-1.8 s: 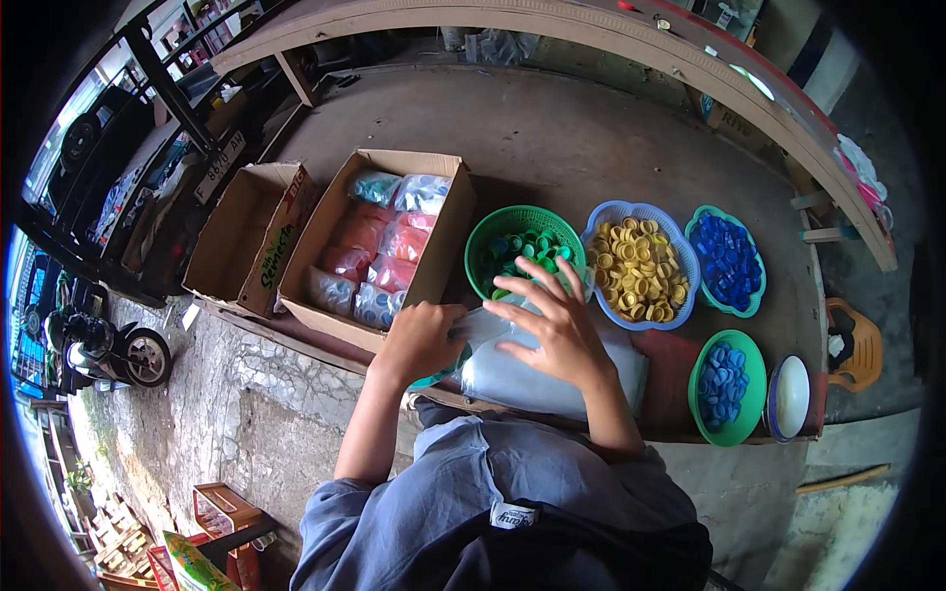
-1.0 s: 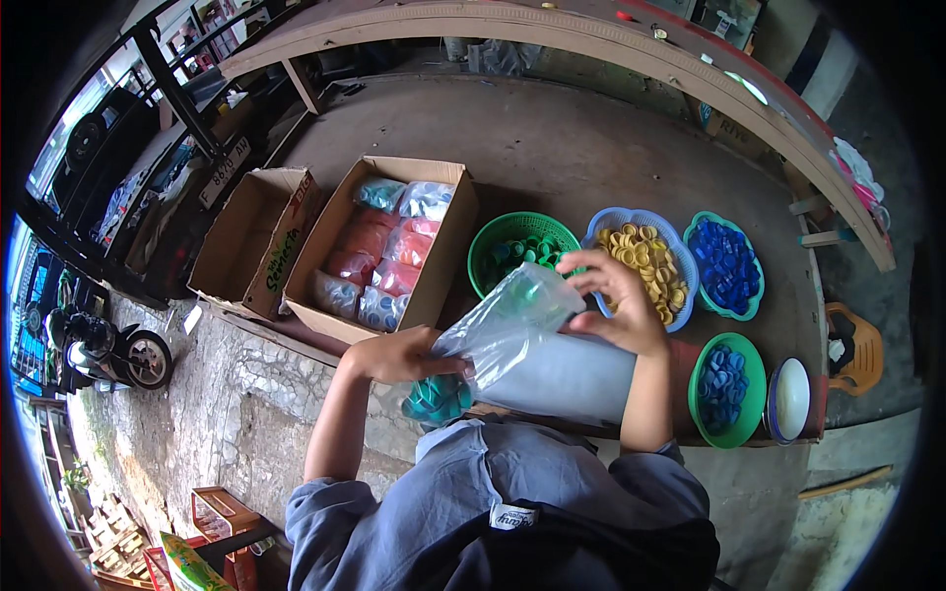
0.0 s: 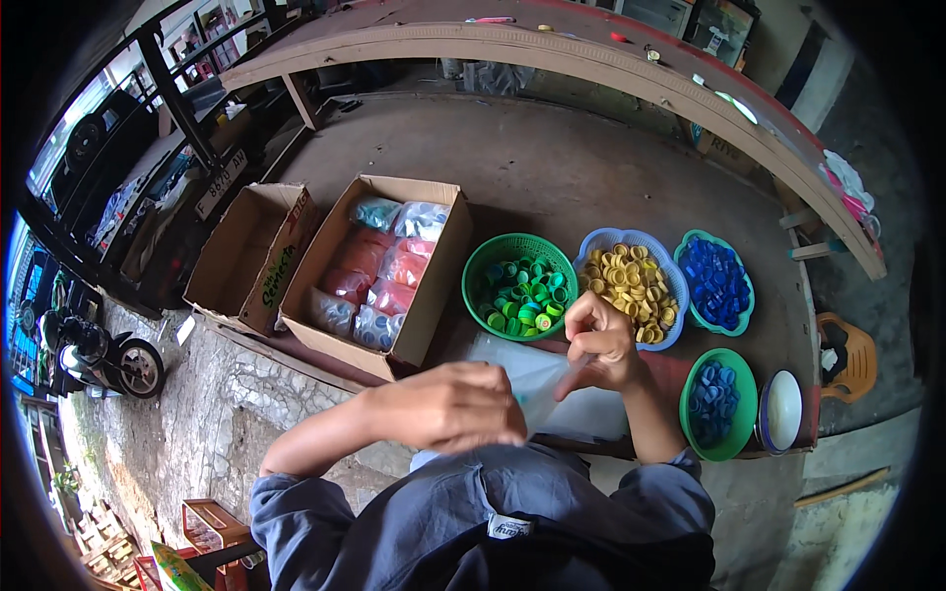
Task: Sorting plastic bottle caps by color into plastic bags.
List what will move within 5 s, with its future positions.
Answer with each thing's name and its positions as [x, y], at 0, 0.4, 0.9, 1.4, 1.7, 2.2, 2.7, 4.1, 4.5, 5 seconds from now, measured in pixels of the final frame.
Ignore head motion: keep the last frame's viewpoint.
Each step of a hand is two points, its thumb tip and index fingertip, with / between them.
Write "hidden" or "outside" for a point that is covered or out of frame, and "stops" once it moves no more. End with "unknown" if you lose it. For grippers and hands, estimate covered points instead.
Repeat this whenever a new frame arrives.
clear plastic bag of teal bottle caps: [538, 387] [520, 406] [519, 365] [507, 381] [493, 372] [489, 390] [487, 371] [498, 354] [502, 226] [512, 328]
left hand: [507, 445]/[516, 438] [486, 409]/[495, 388] [486, 438]/[493, 423] [452, 400]/[460, 389] [445, 395]/[461, 367] [453, 381]/[462, 362] [448, 375]/[457, 361] [463, 348]/[456, 342] [474, 172]/[476, 157] [494, 395]/[482, 394]
right hand: [553, 399]/[573, 365] [554, 440]/[569, 413] [531, 357]/[541, 334] [545, 385]/[540, 374] [545, 382]/[538, 371] [520, 450]/[511, 442] [545, 366]/[538, 360] [529, 320]/[520, 305] [571, 161]/[556, 131] [542, 390]/[542, 383]

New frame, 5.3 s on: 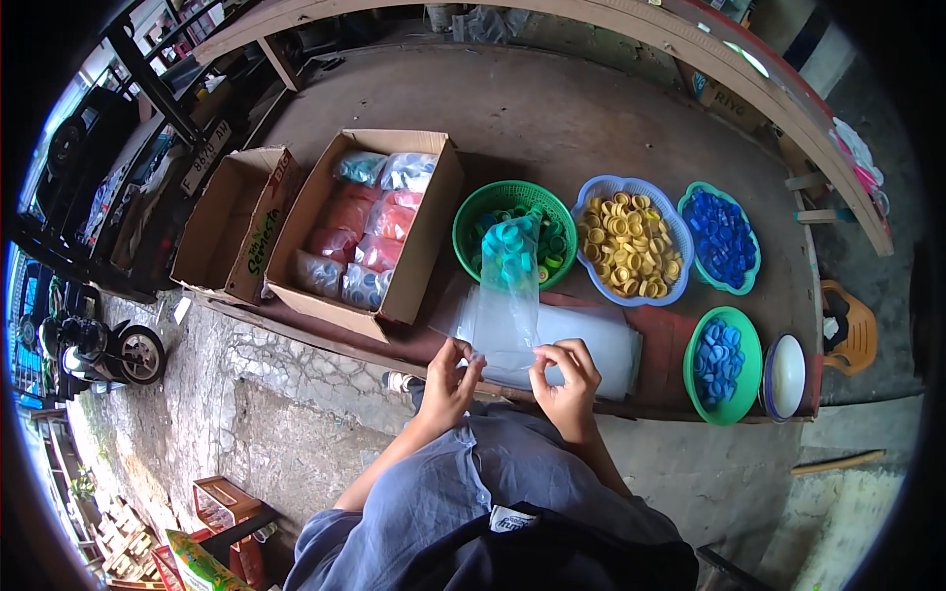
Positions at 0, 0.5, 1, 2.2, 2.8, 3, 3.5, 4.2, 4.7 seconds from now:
clear plastic bag of teal bottle caps: [507, 287] [498, 296] [499, 298] [512, 285] [512, 262] [508, 239] [536, 268] [536, 267] [528, 320]
left hand: [481, 358]/[473, 359] [457, 346]/[449, 348] [463, 356]/[452, 357] [468, 283]/[478, 240] [479, 227]/[483, 225] [475, 224]/[484, 225] [515, 254]/[507, 236] [499, 219]/[503, 225] [499, 302]/[507, 293]
right hand: [543, 357]/[540, 347] [531, 361]/[533, 356] [529, 365]/[530, 358] [548, 263]/[535, 225] [545, 220]/[533, 223] [541, 223]/[527, 229] [551, 237]/[540, 245] [558, 214]/[544, 212] [558, 300]/[548, 299]

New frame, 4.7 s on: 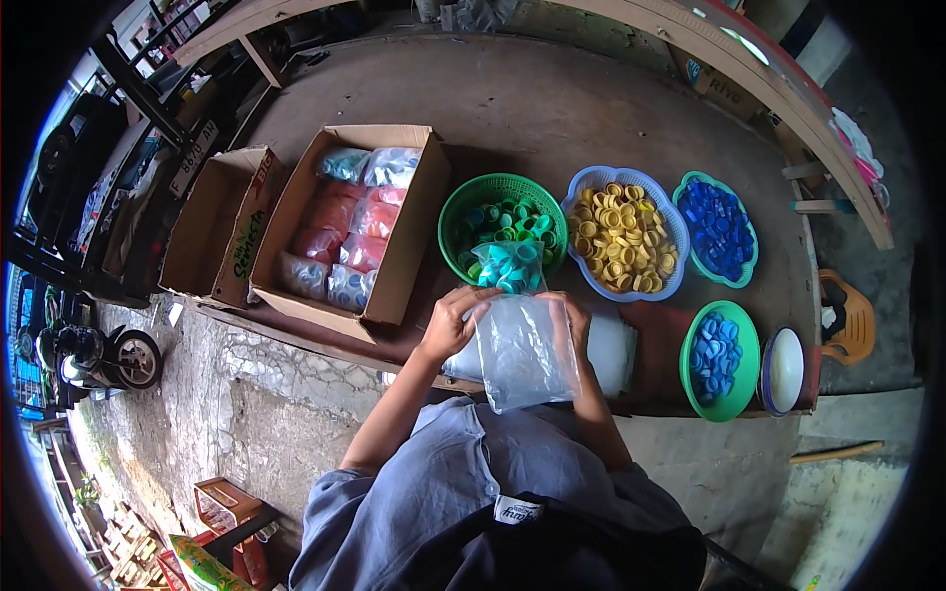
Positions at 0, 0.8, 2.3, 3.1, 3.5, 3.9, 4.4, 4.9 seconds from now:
clear plastic bag of teal bottle caps: [517, 318] [512, 253] [499, 423] [475, 409] [435, 353] [363, 273] [330, 196] [335, 194]
left hand: [487, 301]/[495, 291] [476, 270]/[470, 279] [470, 409]/[478, 388] [434, 404]/[451, 398] [420, 379]/[420, 351] [363, 280]/[365, 265] [343, 189]/[341, 198] [346, 178]/[314, 222]
right hand: [548, 297]/[538, 296] [550, 271]/[544, 271] [511, 439]/[500, 404] [480, 442]/[474, 386] [438, 378]/[441, 347] [374, 317]/[387, 283] [434, 324]/[447, 296] [434, 324]/[444, 297]

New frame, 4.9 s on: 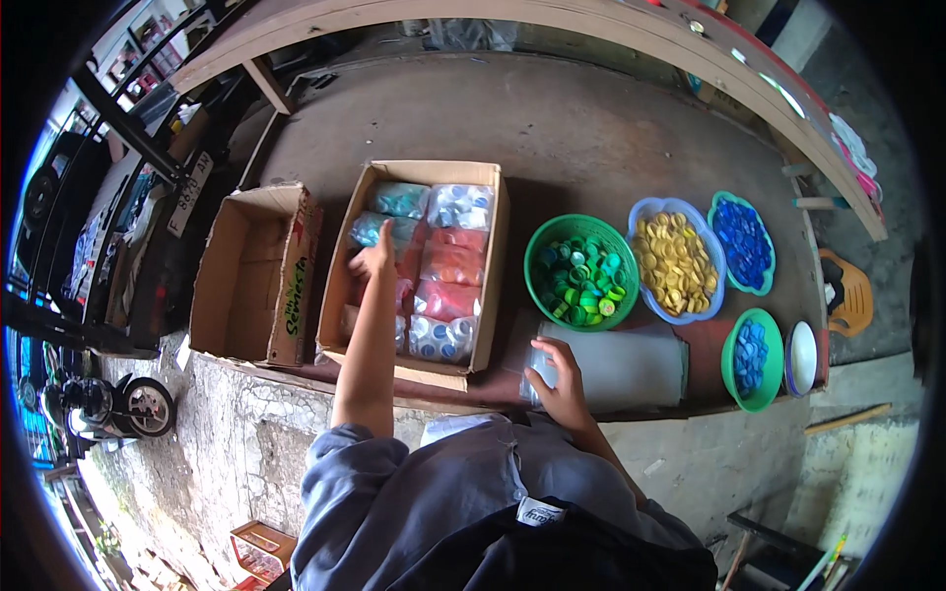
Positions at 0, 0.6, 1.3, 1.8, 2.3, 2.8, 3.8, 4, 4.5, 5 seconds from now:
clear plastic bag: hidden [604, 366] [615, 369] [593, 266] [587, 294] [578, 300] [586, 342] [582, 351] [591, 339] [621, 331]
left hand: [391, 214]/[354, 261] [448, 252]/[385, 242] [577, 367]/[575, 352] [587, 339]/[558, 332] [624, 374]/[606, 356] [581, 327]/[586, 326] [589, 340]/[606, 343] [565, 324]/[593, 322] [585, 307]/[611, 308] [622, 353]/[621, 319]
right hand: [529, 367]/[536, 340] [583, 396]/[585, 372] [617, 385]/[619, 366] [600, 346]/[601, 323] [634, 331]/[627, 324] [610, 336]/[608, 336] [634, 308]/[632, 332] [623, 317]/[596, 323] [633, 292]/[619, 303] [660, 305]/[637, 298]

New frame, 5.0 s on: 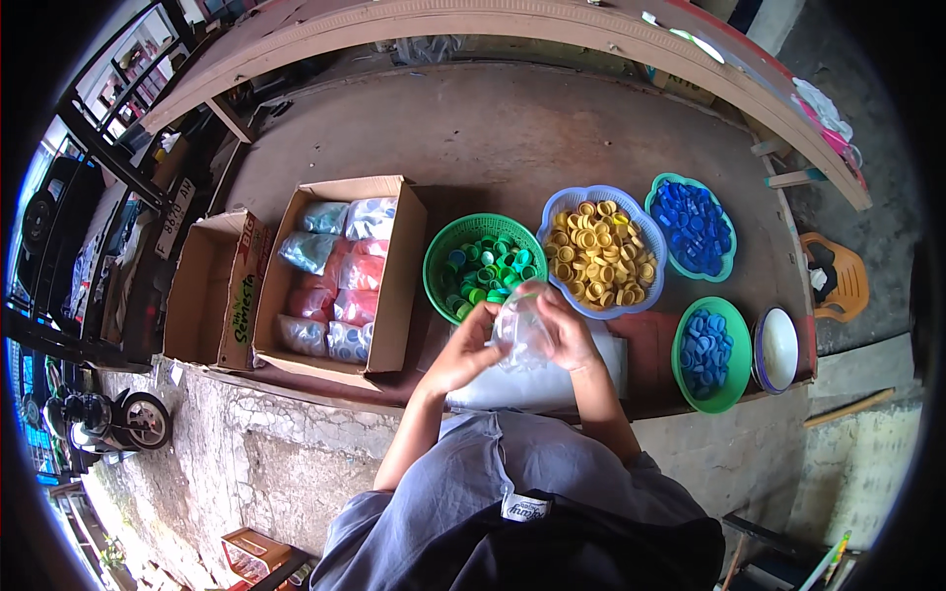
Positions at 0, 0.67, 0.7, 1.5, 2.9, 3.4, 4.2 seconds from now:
clear plastic bag: [522, 325] [491, 276] [483, 275] [508, 291] [492, 291] [493, 308] [519, 372]
left hand: [510, 348]/[509, 312] [493, 329]/[479, 314] [494, 331]/[479, 316] [531, 334]/[509, 317] [521, 364]/[515, 357] [438, 330]/[445, 280] [417, 364]/[413, 350]
right hand: [546, 294]/[520, 288] [515, 351]/[508, 342] [519, 348]/[511, 340] [525, 334]/[526, 328] [514, 327]/[524, 286] [564, 322]/[507, 312] [566, 387]/[532, 356]

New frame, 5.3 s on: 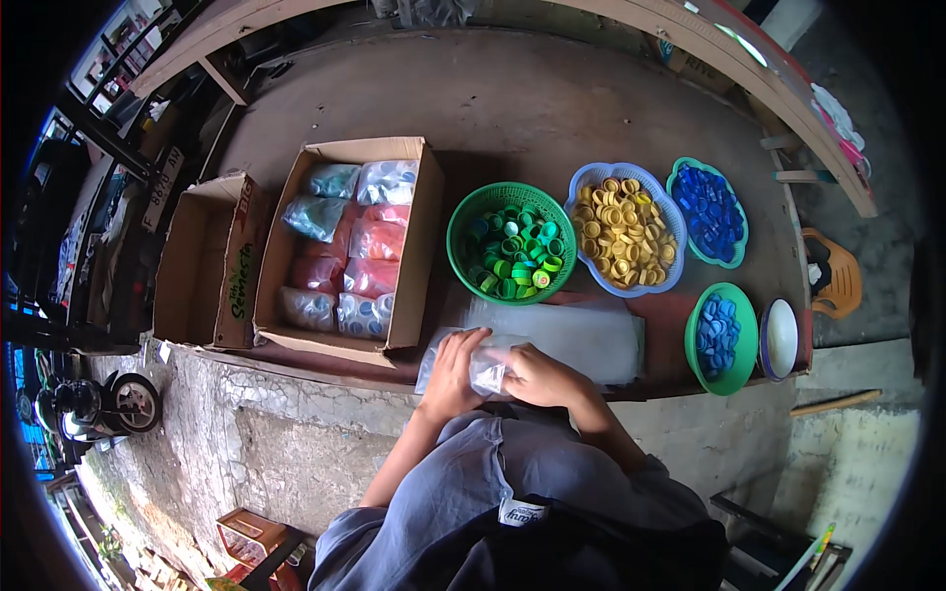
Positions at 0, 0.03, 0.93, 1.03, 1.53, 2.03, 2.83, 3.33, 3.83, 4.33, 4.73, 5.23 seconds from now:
clear plastic bag: [476, 365] [476, 363] [415, 335] [411, 339] [440, 354] [452, 355] [471, 355] stops
green mesh basket of green caps: [511, 244] [511, 244] [511, 244] [511, 245] [515, 266] stops
teal bottle cap: hidden hidden [548, 221] [548, 221] [548, 221] [545, 245] [457, 346] hidden hidden hidden hidden hidden
left hand: [492, 389]/[489, 330] [493, 388]/[488, 328] [440, 351]/[406, 315] [435, 353]/[401, 320] [451, 374]/[422, 330] unknown
right hand: [497, 375]/[486, 358] [497, 375]/[483, 355] [524, 321]/[522, 302] [525, 324]/[525, 307] [557, 269]/[556, 265] [551, 264]/[547, 246] [513, 321]/[511, 294] [558, 240]/[558, 236] [564, 237]/[555, 239] [550, 253]/[548, 244] [531, 255]/[534, 245] [515, 272]/[509, 234]

